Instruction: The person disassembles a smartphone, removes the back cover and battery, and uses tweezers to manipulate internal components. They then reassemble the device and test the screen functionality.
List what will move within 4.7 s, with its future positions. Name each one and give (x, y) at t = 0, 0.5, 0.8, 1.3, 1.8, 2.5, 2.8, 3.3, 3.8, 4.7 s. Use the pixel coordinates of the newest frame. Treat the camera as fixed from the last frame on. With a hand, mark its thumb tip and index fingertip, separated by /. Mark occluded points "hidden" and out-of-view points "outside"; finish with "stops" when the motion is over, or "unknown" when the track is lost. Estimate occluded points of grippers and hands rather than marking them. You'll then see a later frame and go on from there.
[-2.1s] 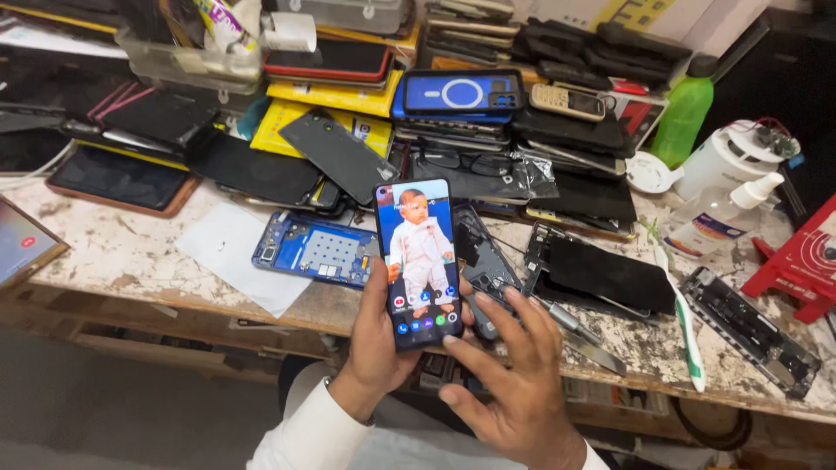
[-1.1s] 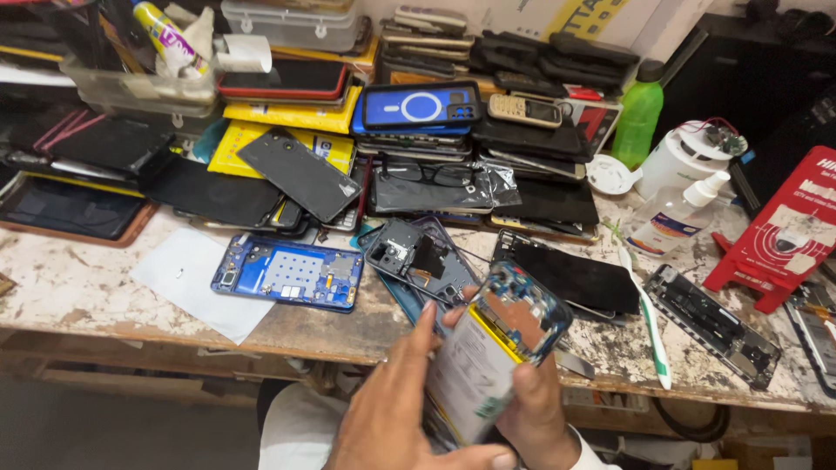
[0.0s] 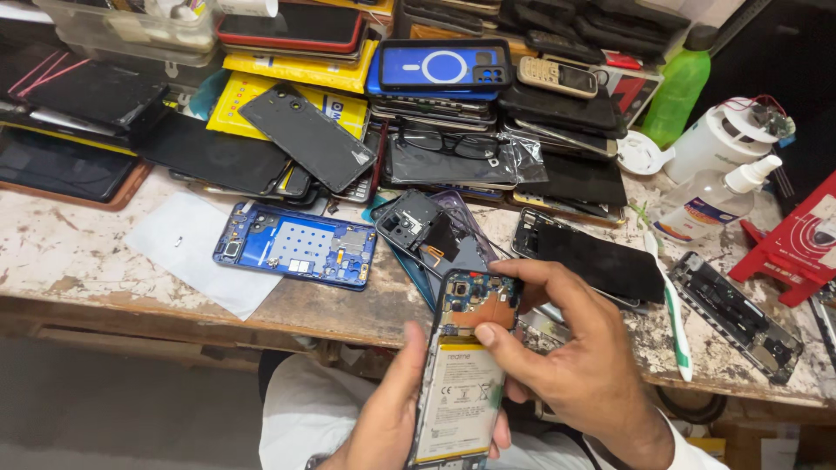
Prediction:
smartphone with exposed battery: (465, 371) (462, 378) (457, 385) (346, 342) (367, 336) (370, 332) (371, 339) (370, 349) (392, 365) (389, 366)
black phone mid-frame housing: (431, 238) (431, 238) (431, 238) (431, 238) (422, 251) (433, 245) (432, 263) (444, 278) (361, 345) (361, 339)
left hand: (406, 325)/(502, 346) (421, 330)/(510, 355) (413, 339)/(495, 355) (277, 316)/(377, 304) (298, 308)/(385, 287) (305, 311)/(393, 285) (359, 305)/(390, 301) (375, 328)/(386, 312) (302, 323)/(391, 284) (338, 324)/(414, 294)
right hand: (493, 333)/(503, 270) (474, 337)/(489, 280) (460, 341)/(484, 281) (511, 313)/(520, 286) (465, 308)/(480, 244) (486, 304)/(505, 246) (490, 332)/(513, 266) (501, 349)/(524, 289) (443, 407)/(450, 330) (418, 379)/(406, 327)

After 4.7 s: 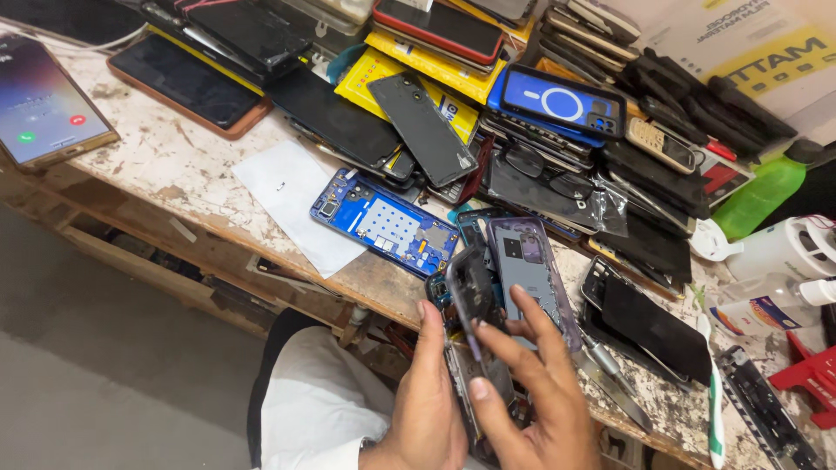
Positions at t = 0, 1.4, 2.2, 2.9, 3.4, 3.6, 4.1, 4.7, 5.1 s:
smartphone with exposed battery: (457, 363) (472, 349) (479, 342) (479, 350) (477, 343) (476, 342) (475, 348) (494, 330) (484, 322)
left hand: (421, 307)/(498, 303) (450, 332)/(466, 278) (447, 314)/(502, 300) (450, 318)/(507, 306) (452, 317)/(512, 298) (453, 317)/(499, 287) (449, 295)/(519, 290) (439, 284)/(515, 277) (434, 265)/(505, 269)
right hand: (479, 385)/(484, 332) (502, 387)/(495, 342) (505, 377)/(494, 333) (497, 374)/(491, 336) (495, 378)/(493, 336) (494, 379)/(495, 336) (488, 373)/(504, 321) (467, 382)/(541, 292) (626, 413)/(744, 407)

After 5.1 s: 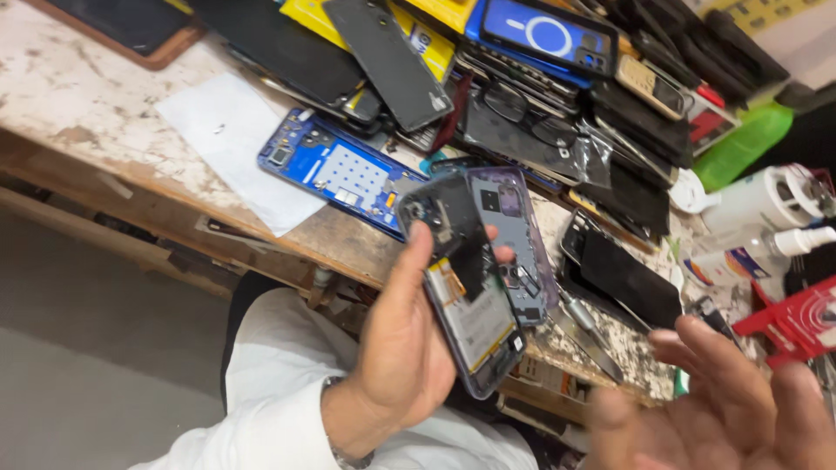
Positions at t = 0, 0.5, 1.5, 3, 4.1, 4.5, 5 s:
smartphone with exposed battery: (464, 292) (470, 295) (442, 295) (450, 353) (549, 299) (526, 299) (508, 289)
black phone mid-frame housing: (462, 286) (468, 289) (442, 291) (449, 347) (547, 295) (523, 298) (505, 289)
left hand: (409, 229)/(489, 233) (404, 229)/(496, 227) (391, 242)/(484, 232) (398, 259)/(440, 258) (566, 317)/(526, 203) (554, 338)/(505, 197) (546, 351)/(493, 192)
right hand: (613, 388)/(740, 383) (538, 401)/(509, 402) (525, 370)/(490, 372) (505, 346)/(494, 330) (560, 329)/(600, 335) (543, 340)/(560, 325) (530, 350)/(534, 327)

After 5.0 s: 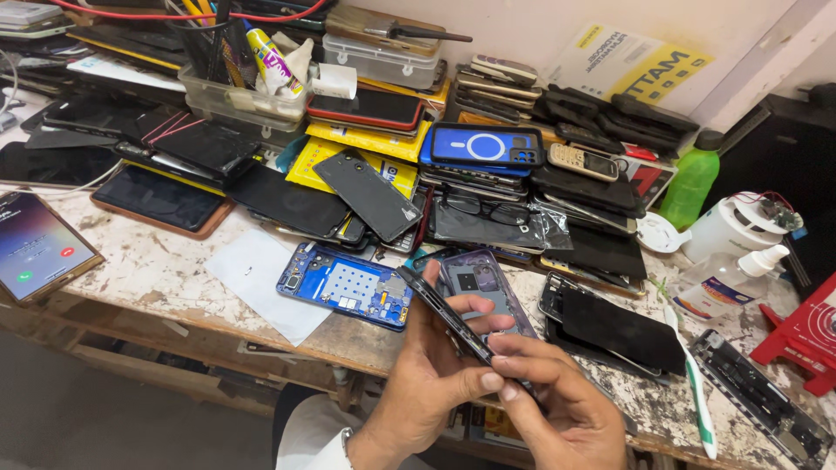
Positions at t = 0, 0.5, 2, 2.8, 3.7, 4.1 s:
left hand: (496, 378)/(436, 264) (477, 349)/(452, 289) (473, 377)/(449, 336) (484, 377)/(455, 364) (494, 375)/(466, 362) (500, 384)/(473, 365)
right hand: (507, 387)/(501, 364) (520, 364)/(521, 336) (495, 387)/(465, 361) (481, 351)/(477, 320) (507, 327)/(501, 315) (516, 335)/(513, 328)

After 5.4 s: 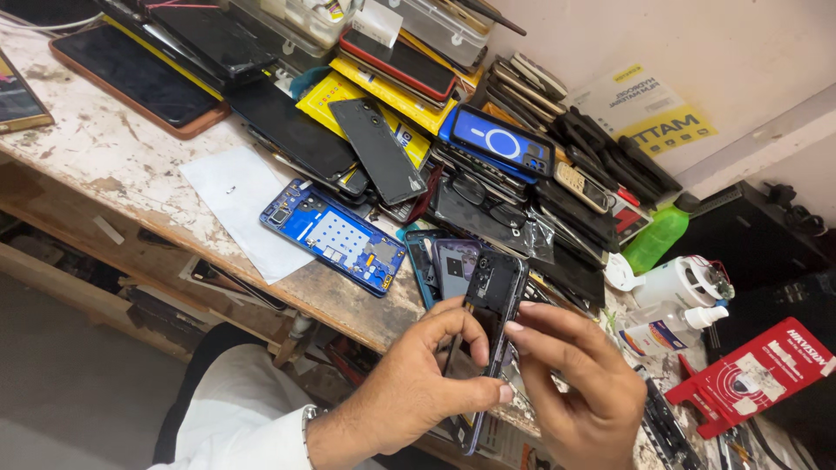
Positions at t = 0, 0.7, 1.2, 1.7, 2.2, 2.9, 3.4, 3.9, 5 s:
smartphone with exposed battery: (483, 350) (468, 330) (479, 329) (486, 335) (489, 333) (486, 334) (431, 339) (431, 316) hidden
black phone mid-frame housing: (485, 347) (465, 330) (476, 329) hidden hidden hidden hidden hidden hidden
left hand: (504, 398)/(473, 367) (477, 360)/(458, 336) (475, 360)/(459, 347) (464, 364)/(463, 355) (464, 365)/(481, 325) (461, 366)/(474, 334) (423, 389)/(442, 307) (430, 370)/(439, 297) unknown
right hand: (523, 352)/(519, 330) (471, 413)/(482, 349) (472, 418)/(499, 343) (476, 416)/(507, 351) (473, 414)/(508, 352) (470, 410)/(514, 345) (480, 435)/(488, 382) (538, 425)/(543, 407) outside

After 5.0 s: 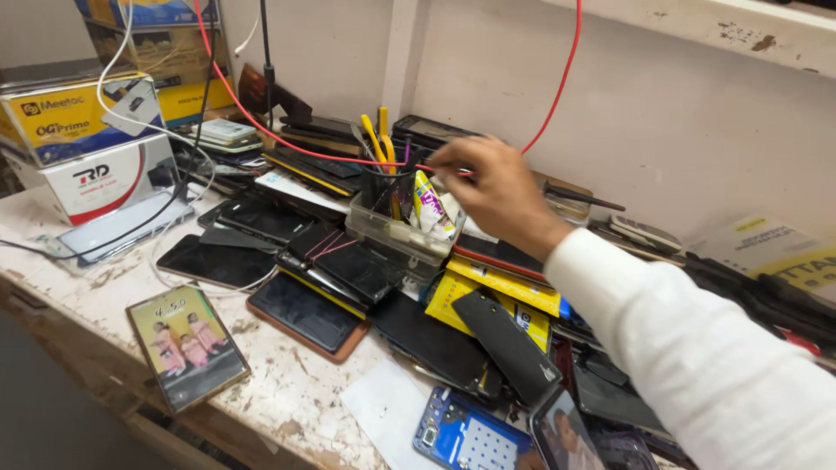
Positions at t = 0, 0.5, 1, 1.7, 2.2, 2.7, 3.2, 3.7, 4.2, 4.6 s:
metal tweezers: hidden hidden (391, 150) outside outside outside outside outside outside hidden
right hand: (438, 174)/(434, 166) (379, 135)/(367, 131) (385, 134)/(393, 135) outside outside outside outside outside outside outside

